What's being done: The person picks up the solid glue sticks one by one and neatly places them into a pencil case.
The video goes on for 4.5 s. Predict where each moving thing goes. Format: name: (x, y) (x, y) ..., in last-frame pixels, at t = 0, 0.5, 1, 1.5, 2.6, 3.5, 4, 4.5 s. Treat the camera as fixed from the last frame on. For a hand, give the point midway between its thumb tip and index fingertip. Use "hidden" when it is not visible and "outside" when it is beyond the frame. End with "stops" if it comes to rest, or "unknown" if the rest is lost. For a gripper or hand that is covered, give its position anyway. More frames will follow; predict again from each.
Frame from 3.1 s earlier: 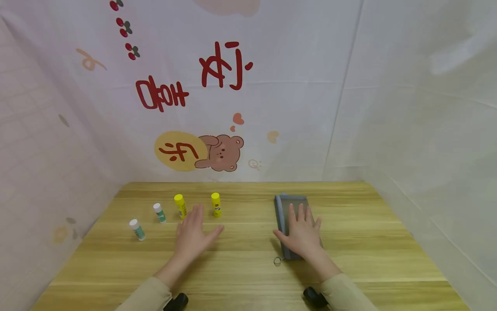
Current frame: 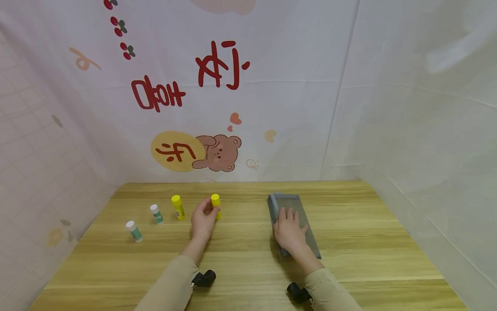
yellow glue stick: (217, 206) (227, 209) (236, 212) (250, 216) (269, 220) hidden hidden hidden
left hand: (215, 204) (226, 205) (237, 208) (251, 211) (271, 215) (269, 216) (260, 213) (250, 211)

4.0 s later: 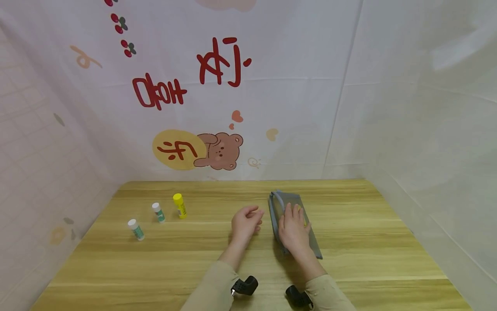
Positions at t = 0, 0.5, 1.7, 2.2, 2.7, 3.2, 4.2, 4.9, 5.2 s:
yellow glue stick: (180, 206) (180, 206) (180, 206) (180, 206) (180, 206) (180, 206) (180, 205) (184, 206) (191, 207)
left hand: (262, 211) (252, 209) (202, 203) (185, 202) (174, 205) (174, 204) (178, 200) (181, 202) (188, 202)

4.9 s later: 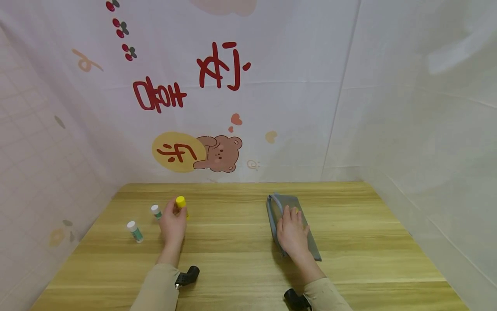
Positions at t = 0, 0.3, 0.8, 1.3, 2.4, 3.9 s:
yellow glue stick: (183, 208) (190, 209) (207, 208) (221, 209) (256, 212) (273, 222)
left hand: (180, 204) (187, 204) (204, 202) (220, 202) (256, 204) (276, 215)

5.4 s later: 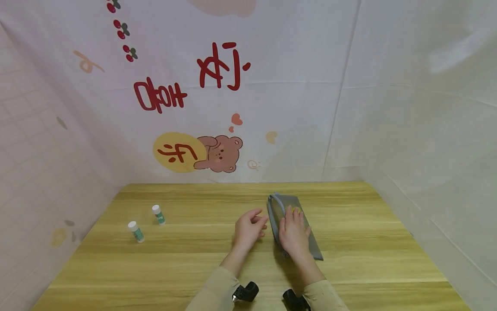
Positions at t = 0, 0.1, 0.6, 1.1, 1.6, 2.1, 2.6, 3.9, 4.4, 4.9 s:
left hand: (265, 215) (262, 215) (246, 212) (231, 211) (215, 213) (197, 216) (182, 221) (135, 222) (115, 225) (119, 225)

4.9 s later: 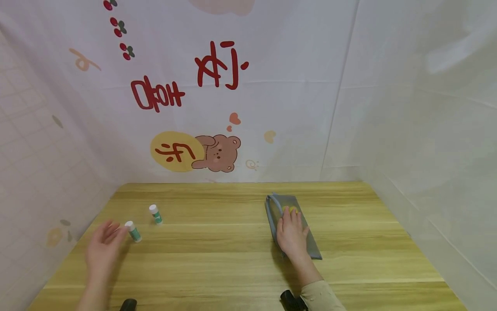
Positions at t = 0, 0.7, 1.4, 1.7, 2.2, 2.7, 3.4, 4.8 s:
green glue stick with white cap: (133, 232) (134, 232) (138, 232) (145, 233) (159, 232) (178, 226) (207, 222) (255, 219)
left hand: (116, 225) (129, 227) (135, 230) (143, 231) (159, 229) (177, 222) (207, 218) (257, 214)

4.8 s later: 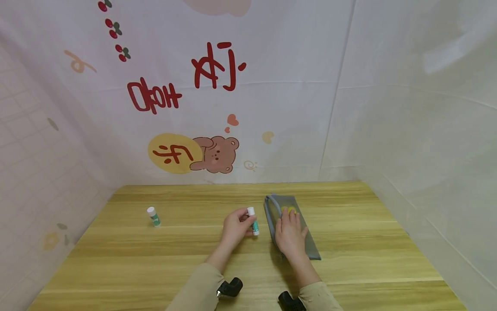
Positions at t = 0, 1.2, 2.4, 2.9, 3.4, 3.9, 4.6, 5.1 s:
green glue stick with white cap: (253, 221) (272, 222) (280, 218) stops
left hand: (255, 216) (275, 218) (271, 217) (264, 217) (252, 217) (235, 217) (216, 216) (199, 214)

